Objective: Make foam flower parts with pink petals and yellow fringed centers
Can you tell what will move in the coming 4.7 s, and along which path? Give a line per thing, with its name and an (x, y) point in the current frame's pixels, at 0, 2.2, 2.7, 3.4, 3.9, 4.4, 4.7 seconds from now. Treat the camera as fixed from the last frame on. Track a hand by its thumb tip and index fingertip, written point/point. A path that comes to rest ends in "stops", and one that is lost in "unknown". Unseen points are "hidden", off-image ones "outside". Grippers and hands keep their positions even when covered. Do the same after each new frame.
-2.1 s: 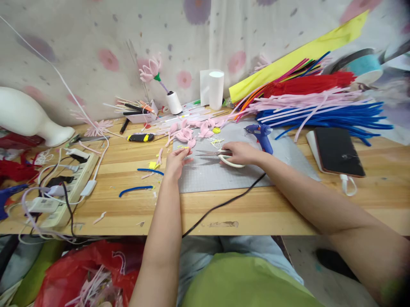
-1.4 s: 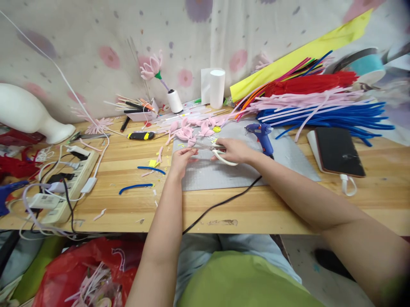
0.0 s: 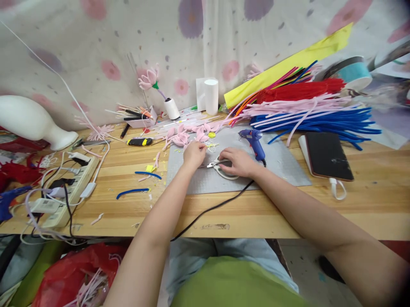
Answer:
left hand: (206, 147)/(209, 149) (181, 143)/(182, 150) unknown
right hand: (220, 166)/(219, 162) (196, 150)/(188, 145) (203, 149)/(194, 145) (222, 150)/(217, 148) (216, 156)/(218, 153) stops

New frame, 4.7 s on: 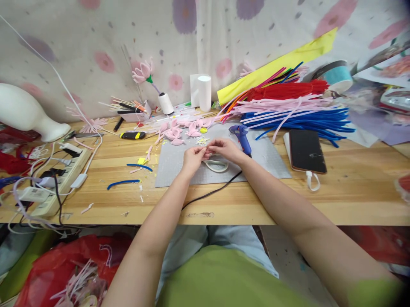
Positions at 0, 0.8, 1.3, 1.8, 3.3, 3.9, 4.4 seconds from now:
left hand: (208, 148)/(209, 149) (196, 148)/(198, 148) (190, 140)/(192, 148) (178, 134)/(174, 132) (172, 131)/(175, 132) (172, 138)/(176, 130) (181, 150)/(185, 142)
right hand: (207, 149)/(208, 148) (213, 144)/(214, 149) (220, 146)/(221, 149) (239, 150)/(245, 147) (237, 142)/(243, 137) (216, 139)/(219, 143) (207, 129)/(205, 124)

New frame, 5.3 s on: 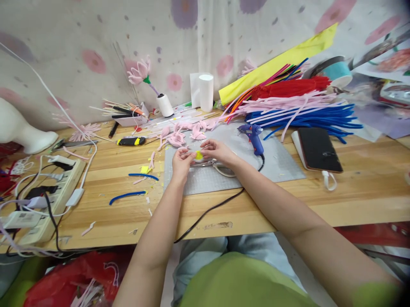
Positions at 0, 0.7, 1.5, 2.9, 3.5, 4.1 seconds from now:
white-handled scissors: (217, 165) (217, 165) (225, 153) (233, 148) stops
small yellow foam piece: (199, 155) (195, 155) (184, 151) (201, 157) stops
left hand: (199, 152)/(187, 151) (196, 152)/(182, 153) (187, 151)/(177, 151) (194, 163)/(199, 150) (195, 163)/(202, 151) (185, 155)/(186, 144)
right hand: (199, 154)/(202, 148) (202, 150)/(205, 145) (230, 157)/(231, 154) (213, 157)/(205, 154) (218, 146)/(213, 141) (218, 139)/(212, 131)

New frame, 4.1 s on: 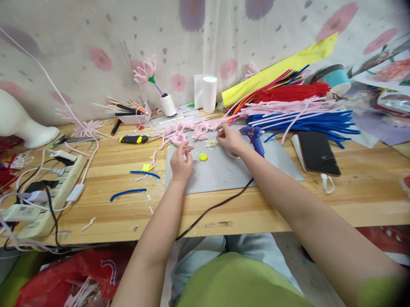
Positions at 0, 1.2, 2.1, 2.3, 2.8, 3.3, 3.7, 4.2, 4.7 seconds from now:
bunch of thin pale yellow stamens: (210, 144) (212, 144) (203, 148) (198, 149) (189, 149) (191, 149) (193, 150) (200, 150) (199, 149)
left hand: (187, 154)/(189, 143) (213, 147)/(208, 136) (204, 148)/(204, 148) (198, 146)/(197, 147) (189, 144)/(186, 147) (193, 145)/(185, 146) (196, 146)/(189, 147) (200, 147)/(194, 145) (200, 149)/(191, 144)
right hand: (219, 139)/(214, 131) (213, 149)/(213, 139) (204, 152)/(206, 143) (211, 144)/(214, 136) (220, 143)/(218, 137) (220, 141)/(216, 134) (211, 136)/(213, 132) (202, 148)/(205, 144) (199, 148)/(203, 143)

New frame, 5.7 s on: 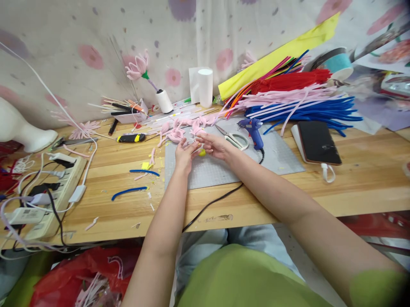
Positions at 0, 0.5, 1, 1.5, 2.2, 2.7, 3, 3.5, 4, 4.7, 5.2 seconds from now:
bunch of thin pale yellow stamens: (198, 144) (193, 143) (186, 145) (196, 147) (199, 146) (198, 146) (198, 146) (198, 147) (198, 146) (198, 148) (186, 143)
left hand: (198, 142)/(186, 137) (190, 142)/(183, 139) (189, 143)/(177, 137) (200, 148)/(184, 136) (201, 148)/(199, 146) (200, 149)/(197, 145) (200, 147)/(198, 145) (200, 148)/(197, 145) (199, 143)/(199, 147) (204, 149)/(203, 150) (186, 141)/(187, 141)
right hand: (197, 138)/(200, 137) (196, 145)/(196, 140) (218, 136)/(206, 131) (196, 148)/(197, 140) (196, 145)/(196, 140) (194, 145)/(198, 140) (195, 144)/(199, 139) (194, 145)/(200, 140) (195, 144)/(200, 139) (194, 147)/(200, 141) (217, 136)/(218, 134)

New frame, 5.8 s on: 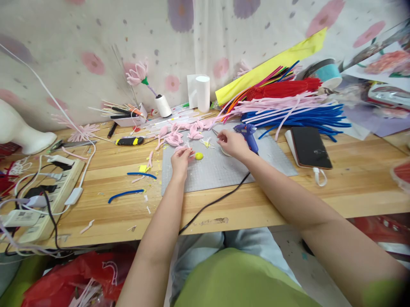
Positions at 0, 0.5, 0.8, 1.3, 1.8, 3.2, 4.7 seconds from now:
bunch of thin pale yellow stamens: (189, 148) (187, 148) (191, 143) (201, 143) (202, 143) (202, 143) (175, 138)
left hand: (192, 148)/(191, 149) (190, 147)/(189, 149) (194, 142)/(193, 144) (203, 144)/(202, 145) (204, 144)/(203, 145) (205, 143)/(201, 145) (177, 136)/(175, 136)

